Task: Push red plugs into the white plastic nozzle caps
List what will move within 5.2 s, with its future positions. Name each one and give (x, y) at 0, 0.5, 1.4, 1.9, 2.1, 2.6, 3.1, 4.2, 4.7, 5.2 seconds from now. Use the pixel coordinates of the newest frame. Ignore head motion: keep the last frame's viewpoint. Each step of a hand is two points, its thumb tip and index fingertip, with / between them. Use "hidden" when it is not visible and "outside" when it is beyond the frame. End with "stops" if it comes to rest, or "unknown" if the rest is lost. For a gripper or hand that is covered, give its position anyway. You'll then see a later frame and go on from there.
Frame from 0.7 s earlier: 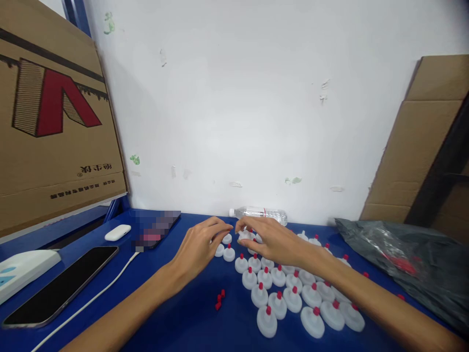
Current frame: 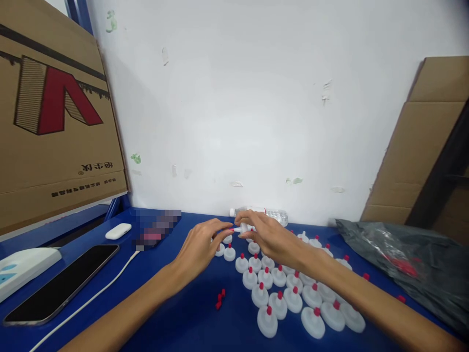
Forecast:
white plastic nozzle cap: (244, 230) (241, 233) (237, 243) stops
white plastic nozzle cap: hidden hidden hidden hidden hidden (264, 217) (246, 230) (249, 231) hidden hidden
small red plug: (224, 291) (224, 291) (221, 290) (220, 290) (222, 277) (226, 249) (230, 226) (242, 230) hidden hidden
small red plug: (220, 297) (220, 297) (220, 297) (220, 297) (220, 297) (220, 297) (220, 297) (220, 297) (220, 297) (200, 299)
left hand: (232, 231)/(235, 233) (235, 231)/(229, 248) (231, 297)/(210, 300) (219, 284)/(211, 286) (219, 278)/(211, 279) (227, 257)/(232, 264) (230, 227)/(231, 224) (230, 248)/(211, 260) (216, 294)/(195, 294) (204, 318)/(204, 298)
right hand: (248, 233)/(234, 222) (255, 238)/(230, 227) (247, 231)/(255, 246) (259, 223)/(259, 232) (259, 223)/(256, 230) (260, 216)/(259, 216) (244, 239)/(232, 221) (247, 231)/(240, 230) (260, 222)/(265, 235) (245, 224)/(248, 234)

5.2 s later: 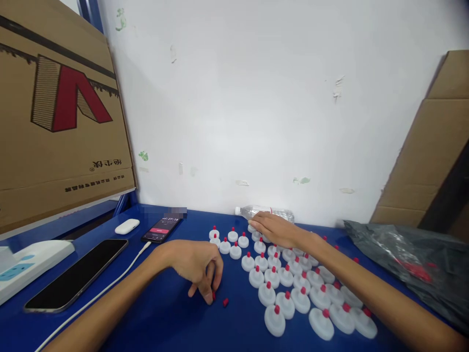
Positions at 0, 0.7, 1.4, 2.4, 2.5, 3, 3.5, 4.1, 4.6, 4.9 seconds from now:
white plastic nozzle cap: hidden (258, 221) (258, 233) (258, 234) (258, 234) (256, 234) (248, 226) (243, 230) hidden hidden
small red plug: (214, 295) (228, 288) (239, 282) (232, 294) (232, 295) (236, 258) (240, 230) (237, 230) hidden hidden
small red plug: (226, 302) (226, 302) (226, 302) (226, 302) (230, 304) (232, 304) (232, 304) (232, 304) (233, 296) (233, 292)
left hand: (213, 314)/(212, 295) (229, 250)/(221, 258) (241, 292)/(242, 281) (230, 310)/(235, 296) (236, 307)/(238, 300) (242, 244)/(238, 250) (242, 228)/(241, 240) (239, 225)/(235, 242) (232, 310)/(212, 295) (223, 295)/(215, 295)
right hand: (252, 223)/(254, 233) (252, 223)/(246, 223) (255, 246)/(239, 225) (254, 246)/(240, 227) (255, 246)/(241, 227) (253, 247)/(239, 226) (245, 236)/(236, 214) (238, 238)/(233, 225) (249, 222)/(250, 226) (252, 225)/(262, 240)

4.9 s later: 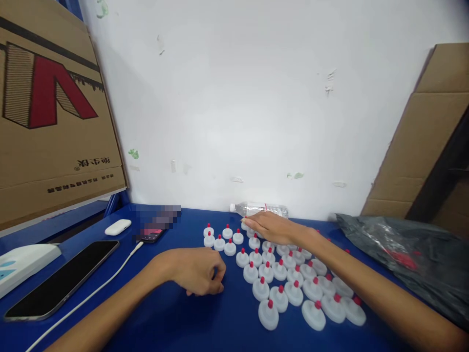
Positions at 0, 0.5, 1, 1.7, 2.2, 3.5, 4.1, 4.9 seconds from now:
white plastic nozzle cap: hidden hidden hidden (295, 214) (257, 219) (296, 199) hidden hidden
small red plug: (224, 290) (225, 283) hidden hidden (237, 227) (290, 202) hidden hidden
left hand: (216, 292)/(209, 293) (225, 292)/(228, 277) (229, 269)/(229, 271) (235, 240)/(240, 241) (237, 226)/(238, 225) (230, 226)/(235, 222) (228, 223)/(231, 220) (247, 242)/(253, 220)
right hand: (246, 221)/(255, 236) (268, 207)/(267, 207) (305, 224)/(300, 217) (296, 221)/(294, 215) (255, 231)/(251, 216) (292, 206)/(291, 203) (317, 208)/(301, 215) (298, 208)/(288, 214)

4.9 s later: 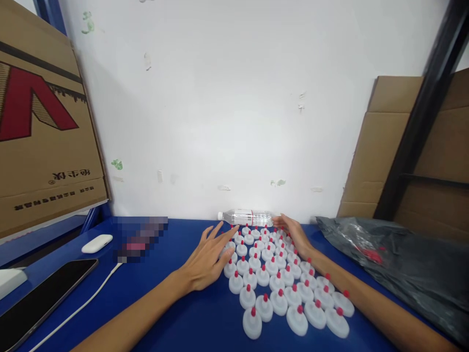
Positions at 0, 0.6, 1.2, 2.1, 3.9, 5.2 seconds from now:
bunch of white caps with red plugs: (277, 276) (276, 275) (274, 274) (273, 277) (273, 277) (276, 259)
left hand: (233, 250)/(239, 228) (232, 248)/(238, 232) (223, 234)/(227, 225) (203, 235)/(198, 248) (217, 245)/(214, 250) (231, 268)/(226, 278)
right hand: (281, 214)/(273, 220) (279, 214)/(268, 223) (278, 213)/(265, 220) (283, 230)/(283, 226) (282, 242)/(282, 233) (242, 298)/(243, 248)

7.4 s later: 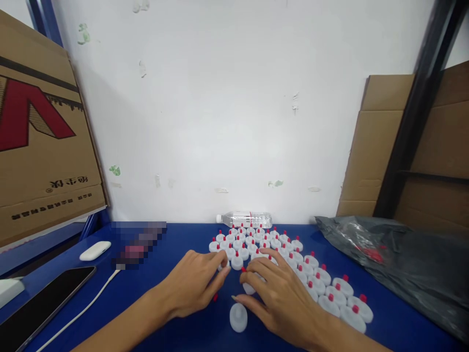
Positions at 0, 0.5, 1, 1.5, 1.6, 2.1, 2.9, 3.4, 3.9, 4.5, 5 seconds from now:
white plastic nozzle cap: (248, 284) (242, 289) (241, 291) (232, 300) stops
white plastic nozzle cap: hidden hidden hidden (261, 290) (257, 293) (253, 290) (245, 281) (252, 278) (249, 297) stops
left hand: (227, 270)/(226, 271) (235, 285)/(228, 298) (220, 271)/(209, 286) (218, 284)/(210, 294) (220, 284)/(210, 294) (222, 262)/(211, 279) (234, 275)/(232, 292) (212, 253)/(204, 265) (215, 275)/(209, 284) (218, 275)/(209, 288) (221, 271)/(211, 285)
right hand: (239, 295)/(240, 287) (244, 293)/(242, 300) (242, 295)/(234, 292) (255, 279)/(264, 289) (251, 290)/(253, 291) (249, 300)/(247, 287) (244, 296)/(236, 276) (253, 276)/(247, 276) (258, 264)/(256, 264) (253, 279)/(259, 282) (252, 281)/(249, 269)

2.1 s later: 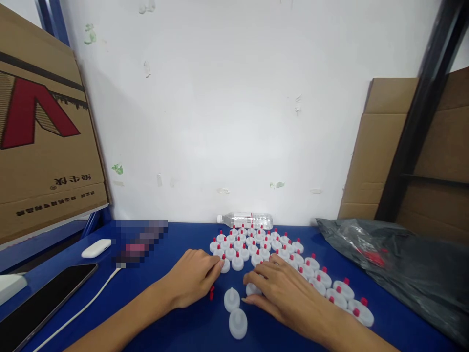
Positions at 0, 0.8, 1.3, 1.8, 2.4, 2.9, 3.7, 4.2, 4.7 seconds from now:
white plastic nozzle cap: (253, 290) (246, 281) (252, 279) (250, 298) (250, 298) (250, 298) (250, 298) (250, 298) hidden
white plastic nozzle cap: hidden hidden hidden hidden hidden (259, 282) (259, 284) (257, 276) (249, 294)
left hand: (223, 261)/(211, 279) (235, 275)/(233, 292) (213, 253)/(205, 265) (216, 275)/(209, 284) (219, 275)/(209, 287) (222, 271)/(211, 285) (216, 269)/(207, 281) (219, 261)/(212, 272) (240, 290)/(233, 289)
right hand: (249, 301)/(247, 287) (245, 296)/(237, 276) (254, 276)/(248, 277) (259, 265)/(256, 264) (254, 280)/(259, 283) (252, 281)/(249, 270) (257, 285)/(262, 284) (258, 281)/(258, 277) (246, 302)/(242, 290)

